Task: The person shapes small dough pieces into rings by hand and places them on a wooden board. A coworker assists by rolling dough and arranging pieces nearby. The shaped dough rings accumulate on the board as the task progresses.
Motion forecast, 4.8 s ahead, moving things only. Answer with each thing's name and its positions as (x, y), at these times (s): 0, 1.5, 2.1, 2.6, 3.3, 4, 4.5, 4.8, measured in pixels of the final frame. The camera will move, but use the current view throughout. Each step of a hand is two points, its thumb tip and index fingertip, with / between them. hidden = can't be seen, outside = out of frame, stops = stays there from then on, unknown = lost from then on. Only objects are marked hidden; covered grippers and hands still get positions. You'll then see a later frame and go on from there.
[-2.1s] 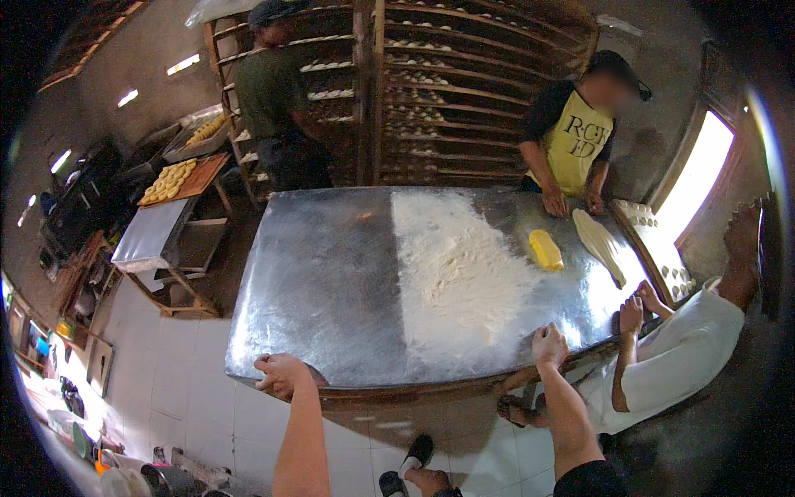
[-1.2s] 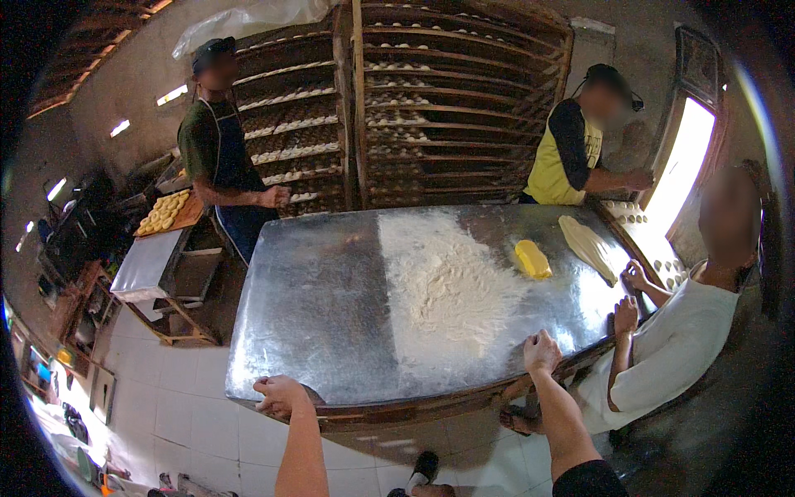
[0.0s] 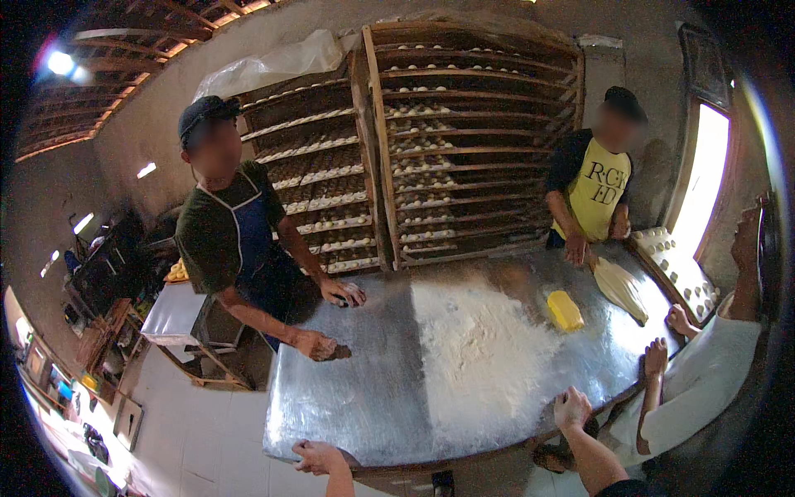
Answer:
left hand: (307, 447)/(299, 444) (309, 460)/(294, 457) (308, 459)/(297, 459) (312, 445)/(297, 436) (327, 435)/(311, 424) (325, 439)/(308, 429) (323, 435)/(311, 427) (327, 437)/(316, 430)
right hand: (562, 398)/(568, 397) (563, 377)/(571, 373) (555, 366)/(562, 360) (554, 364)/(561, 357) (555, 363)/(561, 353) (556, 363)/(562, 351) (563, 377)/(571, 364) (570, 400)/(582, 389)

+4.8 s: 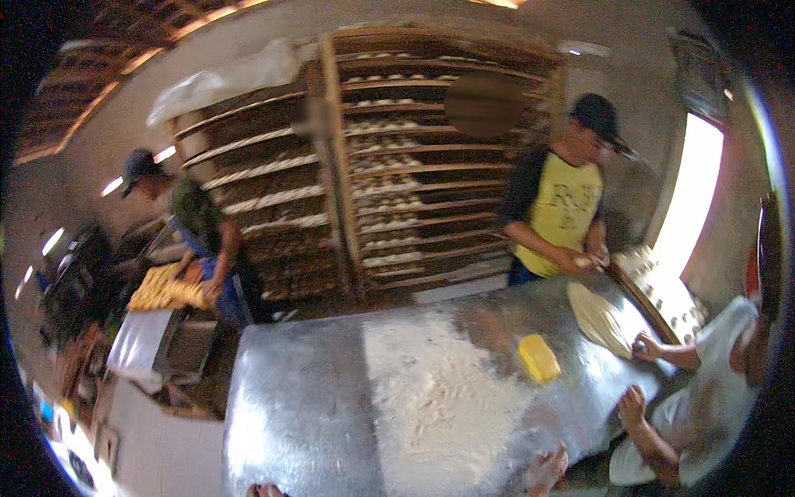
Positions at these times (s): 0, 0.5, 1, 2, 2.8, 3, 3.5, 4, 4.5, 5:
left hand: (283, 494)/(272, 487) (281, 486)/(266, 477) (279, 493)/(263, 485) (273, 489)/(263, 487) (272, 489)/(266, 488) (274, 490)/(266, 488) (274, 490)/(268, 491) (271, 494)/(263, 490) outside outside
right hand: (542, 452)/(556, 441) (543, 458)/(552, 446) (544, 459)/(551, 447) (548, 459)/(553, 449) (541, 457)/(555, 450) (543, 454)/(556, 448) (543, 453)/(556, 444) (544, 451)/(550, 441) (365, 483)/(354, 477) outside

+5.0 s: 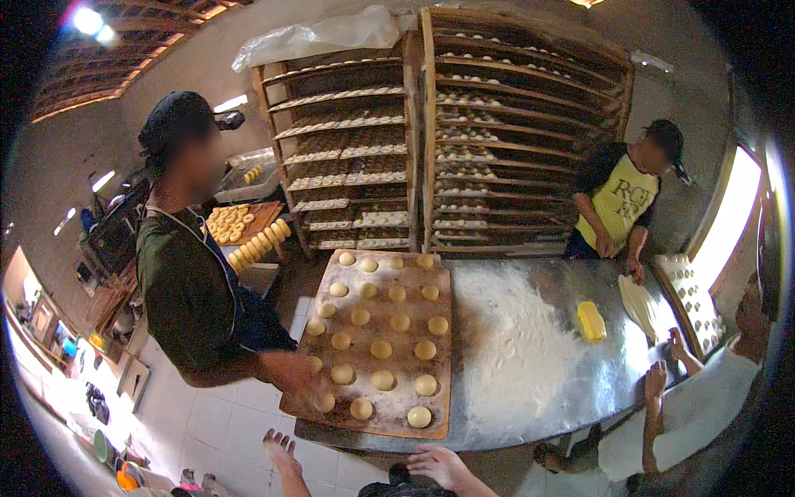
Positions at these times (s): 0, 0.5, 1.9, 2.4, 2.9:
wooden board of dough balls: (375, 338) (381, 346) (400, 342) stops
round dough ball: (420, 417) (420, 417) (482, 404) (523, 372) hidden
round dough ball: (361, 409) (361, 409) (415, 397) hidden hidden
left hand: (267, 436)/(271, 430) (288, 420)/(288, 410) (405, 411)/(393, 399) (501, 358)/(507, 338) (490, 391)/(484, 372)
right hand: (424, 454)/(416, 451) (453, 459)/(459, 433) (480, 410)/(478, 402) (524, 340)/(524, 327) (524, 376)/(524, 361)

